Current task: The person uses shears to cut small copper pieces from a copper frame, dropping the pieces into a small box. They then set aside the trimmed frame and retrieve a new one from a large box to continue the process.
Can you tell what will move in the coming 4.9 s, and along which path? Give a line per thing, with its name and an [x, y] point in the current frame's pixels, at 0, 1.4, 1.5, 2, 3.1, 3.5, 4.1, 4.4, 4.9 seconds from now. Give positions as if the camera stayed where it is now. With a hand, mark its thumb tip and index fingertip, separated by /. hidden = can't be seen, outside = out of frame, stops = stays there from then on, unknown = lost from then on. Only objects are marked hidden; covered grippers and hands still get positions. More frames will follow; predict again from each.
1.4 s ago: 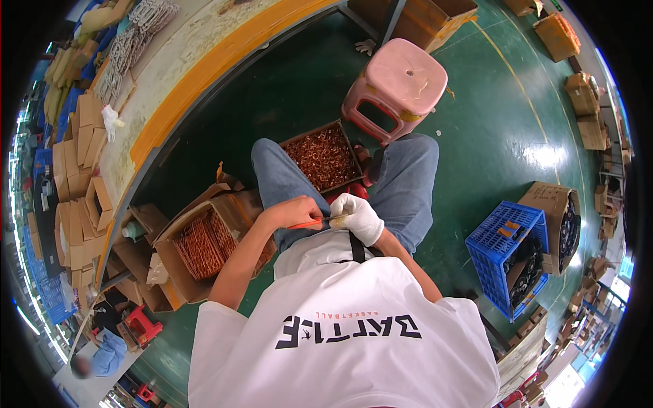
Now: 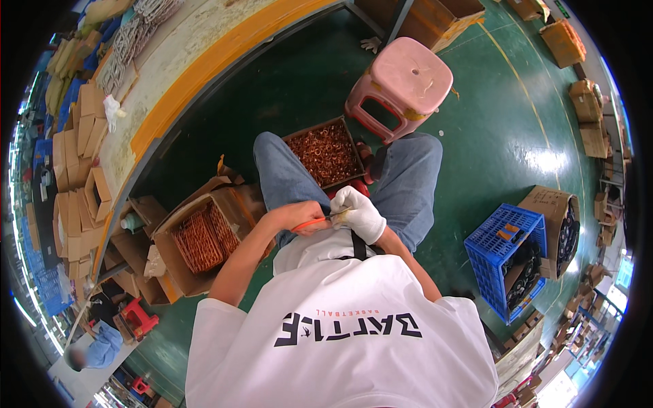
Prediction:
orange-handled shears: [319, 220] [322, 228] [314, 228] [324, 196] [335, 199] [336, 200] [320, 189] [331, 195] [328, 194]
left hand: [332, 226]/[306, 232] [338, 225]/[320, 235] [333, 222]/[318, 235] [335, 202]/[331, 201] [344, 209]/[339, 206] [346, 213]/[339, 209] [337, 202]/[328, 196] [341, 213]/[328, 198] [340, 209]/[329, 202]
right hand: [338, 222]/[340, 203] [342, 218]/[352, 218] [348, 216]/[359, 215] [343, 218]/[344, 196] [340, 220]/[336, 216] [343, 223]/[339, 220] [343, 221]/[343, 207] [340, 220]/[342, 204] [342, 223]/[351, 215]

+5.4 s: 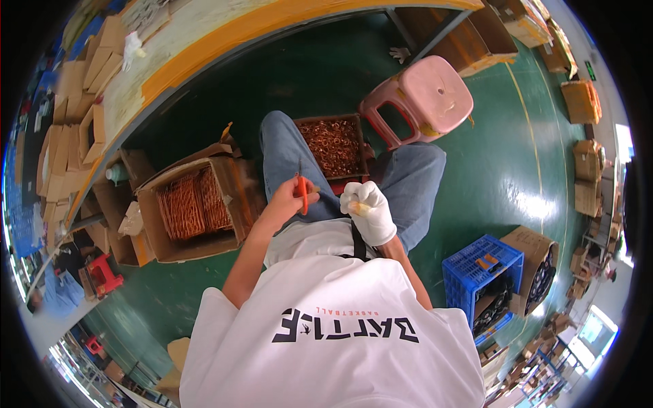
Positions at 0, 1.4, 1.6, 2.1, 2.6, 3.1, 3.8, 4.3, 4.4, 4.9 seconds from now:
orange-handled shears: [302, 188] [246, 253] [250, 252] [247, 271] [248, 268] [244, 263] [265, 269] [261, 273] [257, 269] [216, 219]
left hand: [320, 197]/[313, 193] [258, 238]/[262, 236] [261, 238]/[264, 237] [256, 256]/[257, 253] [255, 255]/[257, 250] [252, 250]/[255, 247] [269, 268]/[268, 272] [270, 277]/[264, 276] [265, 274]/[260, 273] [219, 227]/[216, 226]
right hand: [352, 206]/[366, 208] [258, 236]/[253, 230] [261, 236]/[258, 235] [250, 234]/[247, 233] [255, 249]/[253, 251] [250, 246]/[247, 247] [246, 240]/[241, 243] [237, 213]/[231, 213] [242, 195]/[235, 196] [262, 173]/[252, 173]

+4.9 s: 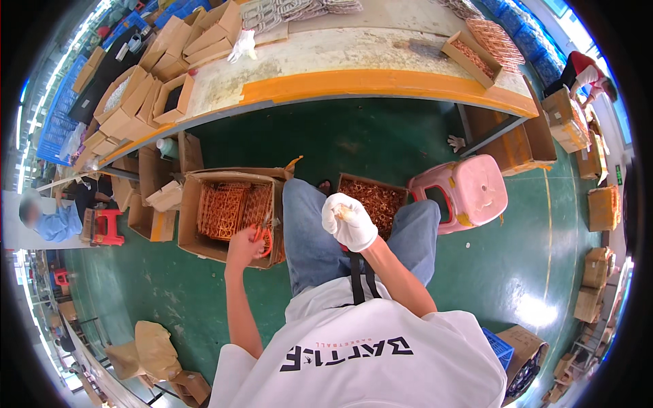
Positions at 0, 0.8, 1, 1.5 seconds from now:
orange-handled shears: [264, 234] [258, 72] [273, 66] [267, 66]
left hand: [262, 242]/[259, 240] [255, 74]/[253, 73] [273, 76]/[269, 70] [376, 226]/[367, 223]
right hand: [341, 210]/[332, 207] [391, 179]/[379, 183] [396, 181]/[384, 182] [371, 195]/[358, 194]

